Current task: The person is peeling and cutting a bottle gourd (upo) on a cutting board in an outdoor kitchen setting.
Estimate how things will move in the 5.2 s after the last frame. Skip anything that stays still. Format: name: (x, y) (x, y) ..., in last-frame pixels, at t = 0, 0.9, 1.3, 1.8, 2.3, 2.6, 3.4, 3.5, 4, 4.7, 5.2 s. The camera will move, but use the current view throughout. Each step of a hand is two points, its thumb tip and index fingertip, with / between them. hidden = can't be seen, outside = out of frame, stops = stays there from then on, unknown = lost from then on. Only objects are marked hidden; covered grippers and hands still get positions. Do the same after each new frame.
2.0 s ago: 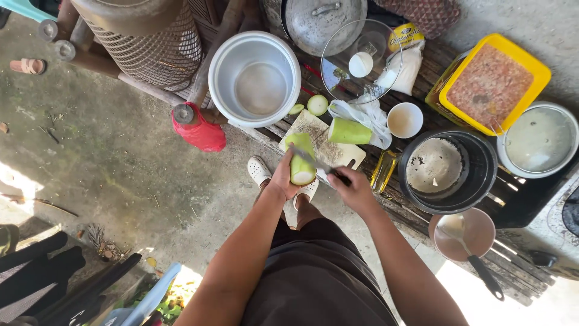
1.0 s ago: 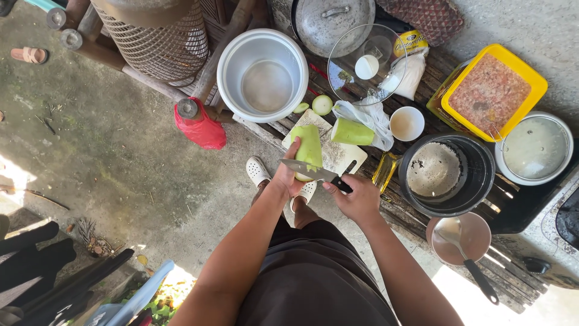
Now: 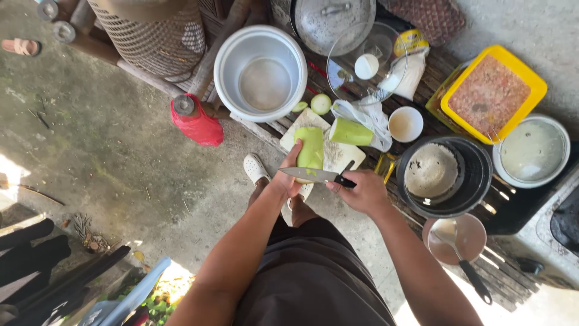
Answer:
green bottle gourd piece: (309, 153) (317, 162) (309, 155) (312, 160) (312, 162) (317, 173) (319, 173) (316, 169) stops
black-handled kitchen knife: (319, 176) (320, 153) (320, 170) (321, 176) (318, 176) (327, 164) (330, 147) (329, 156) (320, 164) (326, 159) (335, 148)
left hand: (297, 142)/(316, 148) (306, 146)/(322, 154) (297, 142)/(316, 150) (300, 146)/(319, 153) (301, 149)/(320, 156) (307, 162)/(321, 164) (311, 158)/(327, 165) (307, 155)/(325, 161) (304, 148)/(323, 156) (307, 151)/(323, 153) (309, 152)/(326, 159)
right hand: (326, 188)/(346, 189) (326, 166)/(341, 172) (328, 181)/(346, 184) (327, 187)/(340, 187) (327, 188)/(336, 183) (331, 174)/(350, 180) (335, 158)/(350, 167) (335, 167)/(348, 171) (326, 176)/(345, 183) (332, 171)/(346, 175) (342, 157)/(356, 163)

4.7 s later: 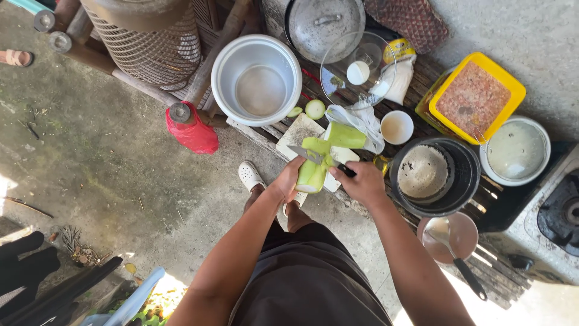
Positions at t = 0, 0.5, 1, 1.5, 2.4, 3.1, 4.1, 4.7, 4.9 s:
green bottle gourd piece: (313, 168) (315, 168) (316, 171) (314, 166) (274, 153) outside outside outside outside
black-handled kitchen knife: (323, 160) (332, 150) (333, 154) (319, 150) (336, 126) outside outside outside outside
left hand: (304, 154)/(320, 155) (307, 154)/(323, 161) (309, 156)/(322, 159) (305, 151)/(319, 153) (261, 149)/(285, 144) outside outside outside outside
right hand: (329, 172)/(343, 176) (339, 158)/(352, 164) (341, 164)/(351, 169) (326, 162)/(343, 164) (337, 138)/(344, 156) (12, 210)/(3, 207) outside outside outside

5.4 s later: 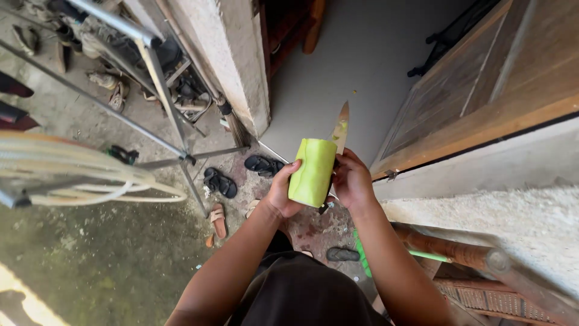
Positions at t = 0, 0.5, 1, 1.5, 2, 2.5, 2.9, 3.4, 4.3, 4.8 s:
green bottle gourd piece: (312, 172) (334, 64) outside outside outside outside outside outside outside outside
black-handled kitchen knife: (337, 151) (364, 60) outside outside outside outside outside outside outside outside
left hand: (297, 158)/(326, 158) (318, 46)/(351, 59) outside outside outside outside outside outside outside outside
right hand: (339, 156)/(332, 149) (374, 63)/(371, 60) outside outside outside outside outside outside outside outside

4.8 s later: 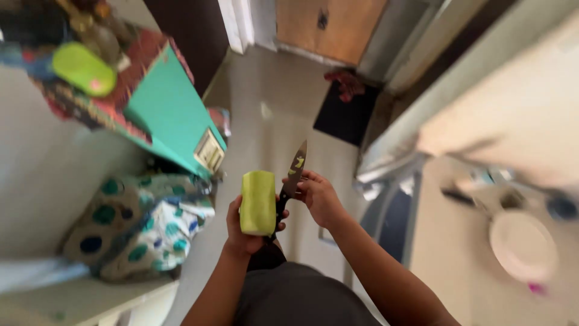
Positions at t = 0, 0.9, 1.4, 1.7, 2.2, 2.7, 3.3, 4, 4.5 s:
green bottle gourd piece: (259, 203) outside outside outside outside outside outside (329, 260) outside
black-handled kitchen knife: (288, 190) outside outside outside outside outside outside (299, 273) outside
metal spoon: hidden hidden hidden hidden hidden hidden outside (245, 249) outside
left hand: (238, 193)/(273, 190) outside outside outside outside outside outside (355, 273)/(313, 281) outside
right hand: (302, 181)/(291, 171) outside outside outside outside unknown

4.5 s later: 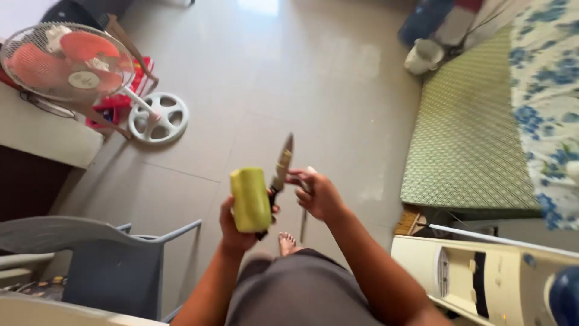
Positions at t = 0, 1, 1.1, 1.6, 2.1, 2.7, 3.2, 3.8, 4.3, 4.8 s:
green bottle gourd piece: (251, 199) outside outside outside outside outside outside outside outside outside
black-handled kitchen knife: (277, 185) outside outside outside outside outside outside outside outside outside
metal spoon: (305, 212) outside outside outside outside outside outside outside outside outside
left hand: (232, 199)/(269, 194) outside outside outside outside outside outside outside outside outside
right hand: (303, 180)/(293, 176) outside outside outside outside outside outside outside outside outside

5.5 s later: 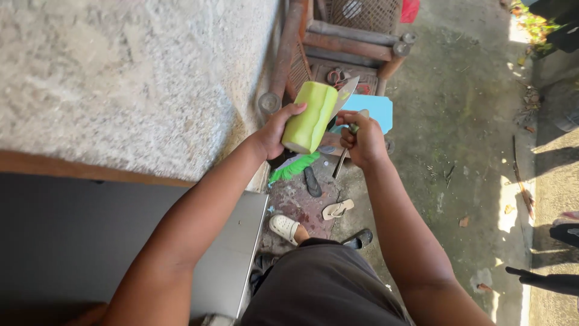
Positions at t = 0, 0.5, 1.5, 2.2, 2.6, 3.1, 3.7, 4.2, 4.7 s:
green bottle gourd piece: (309, 117) (301, 110) (310, 222) (473, 208) outside outside outside outside outside
black-handled kitchen knife: (337, 106) (322, 85) (336, 209) (512, 205) outside outside outside outside outside
metal spoon: (346, 150) (328, 147) (347, 236) (480, 233) outside outside outside outside outside
left hand: (301, 101)/(321, 110) (296, 102)/(320, 106) (298, 217)/(321, 208) (476, 192)/(486, 195) outside outside outside outside outside
right hand: (350, 117)/(341, 114) (327, 119)/(323, 106) (349, 202)/(343, 196) (501, 201)/(501, 200) outside outside outside outside outside

